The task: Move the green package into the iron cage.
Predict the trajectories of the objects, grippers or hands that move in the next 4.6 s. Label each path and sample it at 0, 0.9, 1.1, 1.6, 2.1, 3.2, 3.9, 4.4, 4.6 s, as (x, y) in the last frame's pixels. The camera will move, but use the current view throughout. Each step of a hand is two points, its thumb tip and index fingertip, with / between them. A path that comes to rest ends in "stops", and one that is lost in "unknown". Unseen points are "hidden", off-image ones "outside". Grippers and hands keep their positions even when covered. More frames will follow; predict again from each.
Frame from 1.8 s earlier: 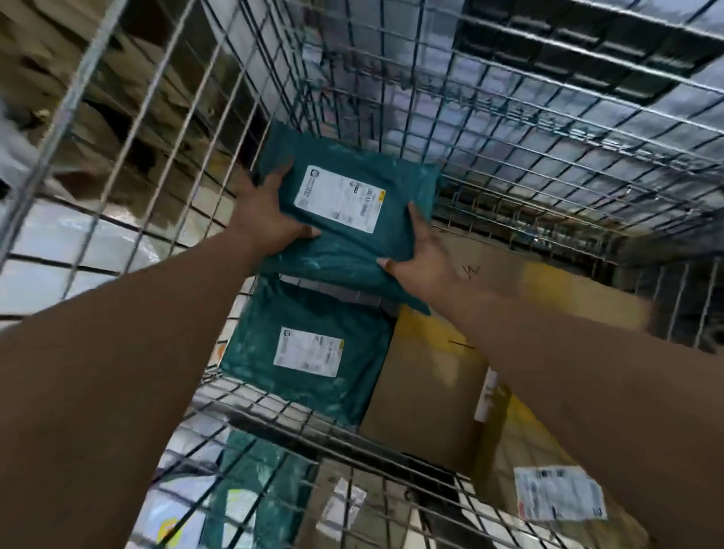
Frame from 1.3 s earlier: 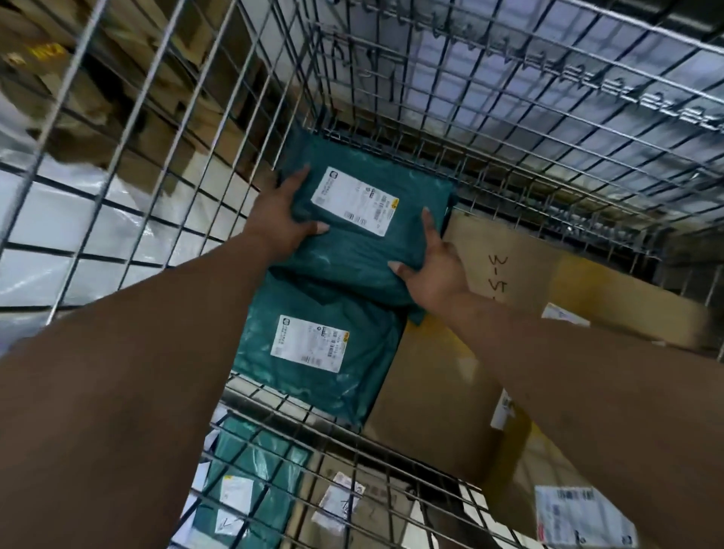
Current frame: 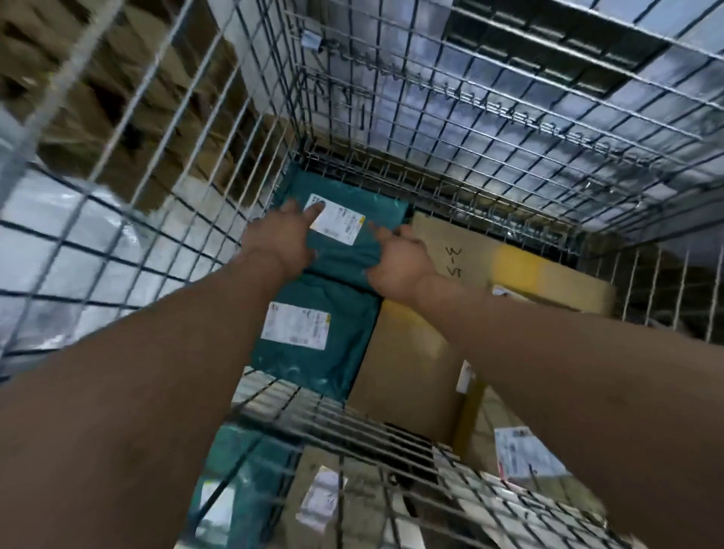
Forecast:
green mailer package marked 2-2: (240, 489) (240, 489) (240, 489) (240, 489) (231, 486) outside hidden (455, 284) (420, 283)
left hand: (314, 251)/(320, 197) outside outside outside/(179, 544) (232, 520)/(188, 512) unknown
right hand: (367, 268)/(374, 220) outside outside outside/(209, 485) (228, 501)/(229, 433) unknown

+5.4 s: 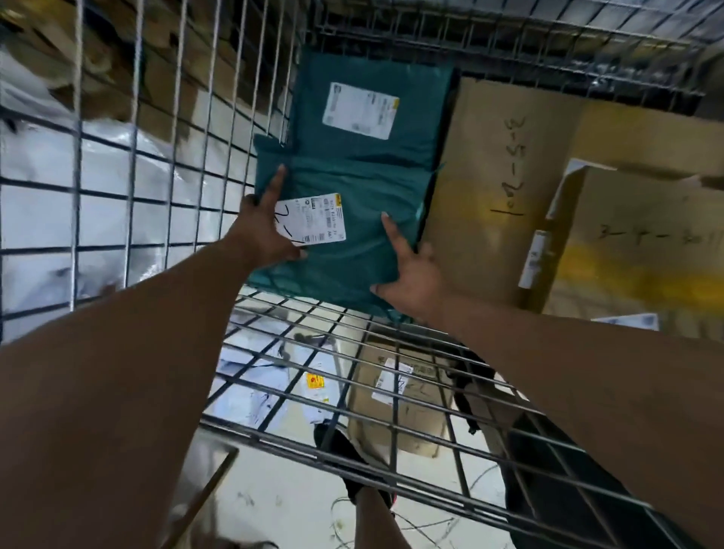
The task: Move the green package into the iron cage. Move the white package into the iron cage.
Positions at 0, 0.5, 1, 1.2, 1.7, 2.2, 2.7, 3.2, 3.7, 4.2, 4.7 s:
green mailer package marked 2-2: (337, 232) (338, 240) (318, 229) stops
crumpled white mailer package: (249, 393) (249, 393) (249, 393) (249, 393) (249, 393) (236, 399) (237, 396) (212, 437) outside hidden hidden
left hand: (305, 258)/(279, 164) (307, 242)/(293, 158) (107, 407)/(81, 321) (50, 528)/(29, 450) (178, 524)/(139, 502) (226, 428)/(195, 427) (247, 421)/(204, 413) (205, 484)/(172, 447) outside unknown
right hand: (370, 284)/(390, 212) (359, 261)/(367, 185) (123, 458)/(74, 336) outside (220, 508)/(198, 457) (235, 416)/(222, 377) (250, 410)/(209, 380) (222, 442)/(185, 413) outside unknown

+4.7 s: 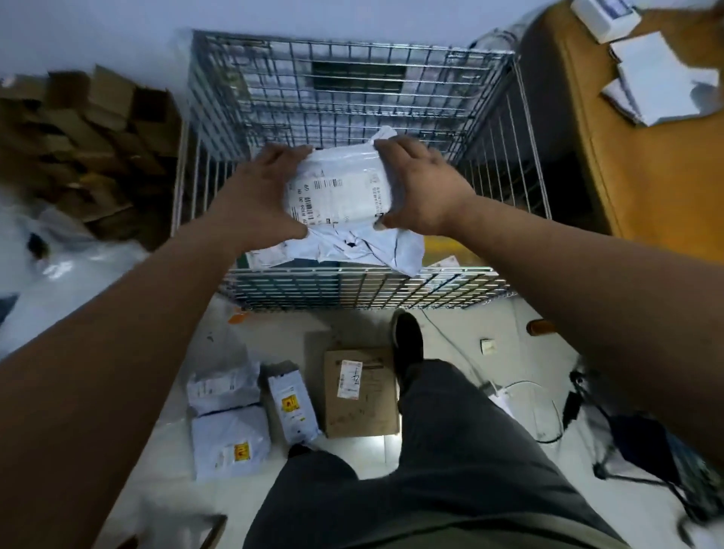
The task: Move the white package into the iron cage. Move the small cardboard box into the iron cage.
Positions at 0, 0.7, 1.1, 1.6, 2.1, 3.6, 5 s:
crumpled white mailer package: (343, 204) (380, 227) (381, 253) (385, 265) stops
small printed cardboard box: (361, 392) (361, 392) (361, 392) (361, 392) (361, 392) (361, 385) (259, 404)
left hand: (305, 236)/(308, 149) (381, 232)/(358, 212) (377, 250)/(361, 245) (384, 268)/(367, 255) (354, 228)/(345, 219) (345, 413)/(328, 377) (247, 469)/(187, 404)
right hand: (381, 228)/(384, 142) (400, 208)/(371, 192) (392, 239)/(362, 223) (400, 248)/(371, 230) (350, 229)/(334, 199) (375, 412)/(376, 367) (288, 452)/(270, 358)

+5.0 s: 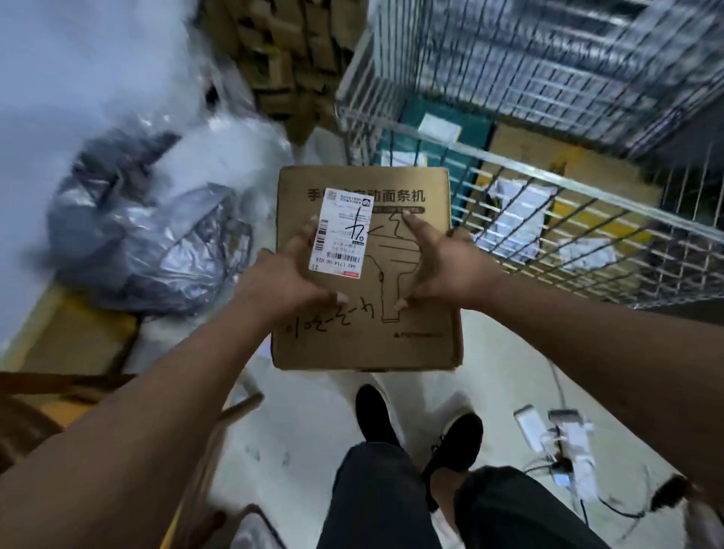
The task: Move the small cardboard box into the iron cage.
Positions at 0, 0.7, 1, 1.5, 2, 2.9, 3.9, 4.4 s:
small printed cardboard box: (365, 267) outside outside (506, 6) (459, 94) (441, 136) (460, 89) (454, 95)
left hand: (350, 297)/(318, 212) outside outside (450, 24)/outside (426, 96)/(437, 42) (410, 137)/(414, 85) (435, 103)/(433, 61) (436, 115)/(435, 78)
right hand: (393, 306)/(409, 209) (563, 37)/outside outside (521, 40)/outside (471, 117)/(498, 67) (451, 164)/(484, 114) (470, 107)/(491, 70) (464, 117)/(481, 79)

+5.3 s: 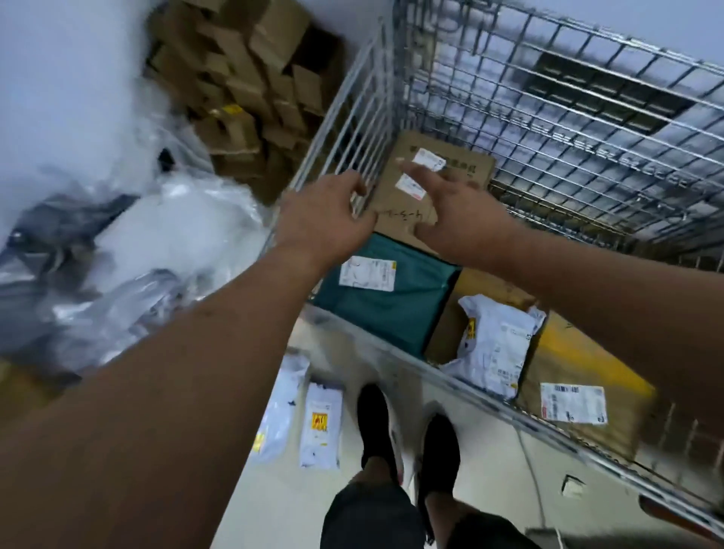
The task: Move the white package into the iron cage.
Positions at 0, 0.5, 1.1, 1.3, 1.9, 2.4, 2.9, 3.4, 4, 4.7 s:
flat white mailer package with yellow sticker: (271, 424) (271, 424) (271, 424) (271, 424) (241, 422) (147, 444) outside (166, 361) (585, 284) (589, 182)
left hand: (377, 207)/(363, 193) (102, 453)/(91, 416) (188, 541)/(162, 527) (214, 504)/(189, 496) (255, 441)/(228, 439) (158, 475)/(106, 458) outside (89, 358)/(54, 228) (534, 284)/(557, 189) (528, 197)/(558, 139)
right hand: (416, 225)/(404, 160) (155, 453)/(139, 384) (244, 481)/(230, 437) (248, 469)/(232, 435) (268, 439)/(243, 407) (182, 469)/(147, 421) (47, 486)/outside (226, 524)/(260, 251) (622, 354)/(690, 249) (590, 241)/(657, 168)

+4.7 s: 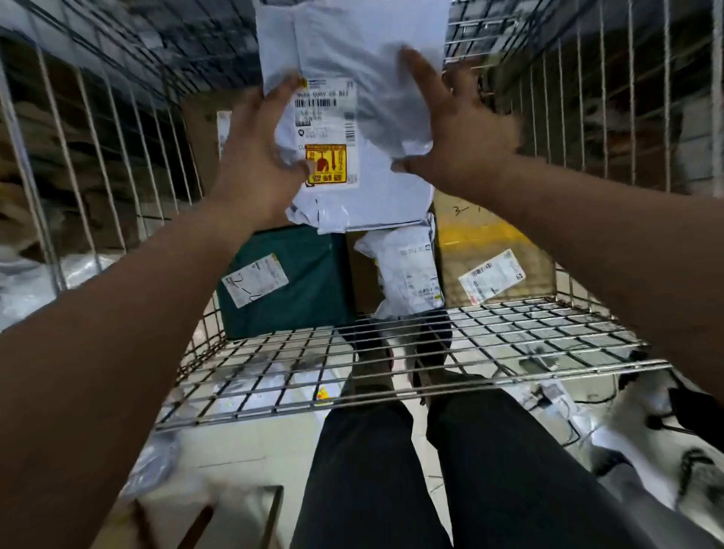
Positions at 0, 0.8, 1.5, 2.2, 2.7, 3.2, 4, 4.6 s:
flat white mailer package with yellow sticker: (353, 113) (370, 151) (378, 171) (361, 182) hidden hidden hidden hidden
left hand: (309, 163)/(292, 78) (355, 175)/(333, 122) (357, 205)/(348, 153) (284, 231)/(246, 181) (87, 493)/(23, 472) outside (345, 424)/(299, 432) (329, 424)/(294, 421)
right hand: (397, 170)/(412, 51) (401, 180)/(407, 116) (408, 190)/(402, 134) (289, 237)/(280, 199) (63, 488)/(40, 453) (220, 525)/(185, 479) (326, 402)/(295, 410) (334, 400)/(297, 404)

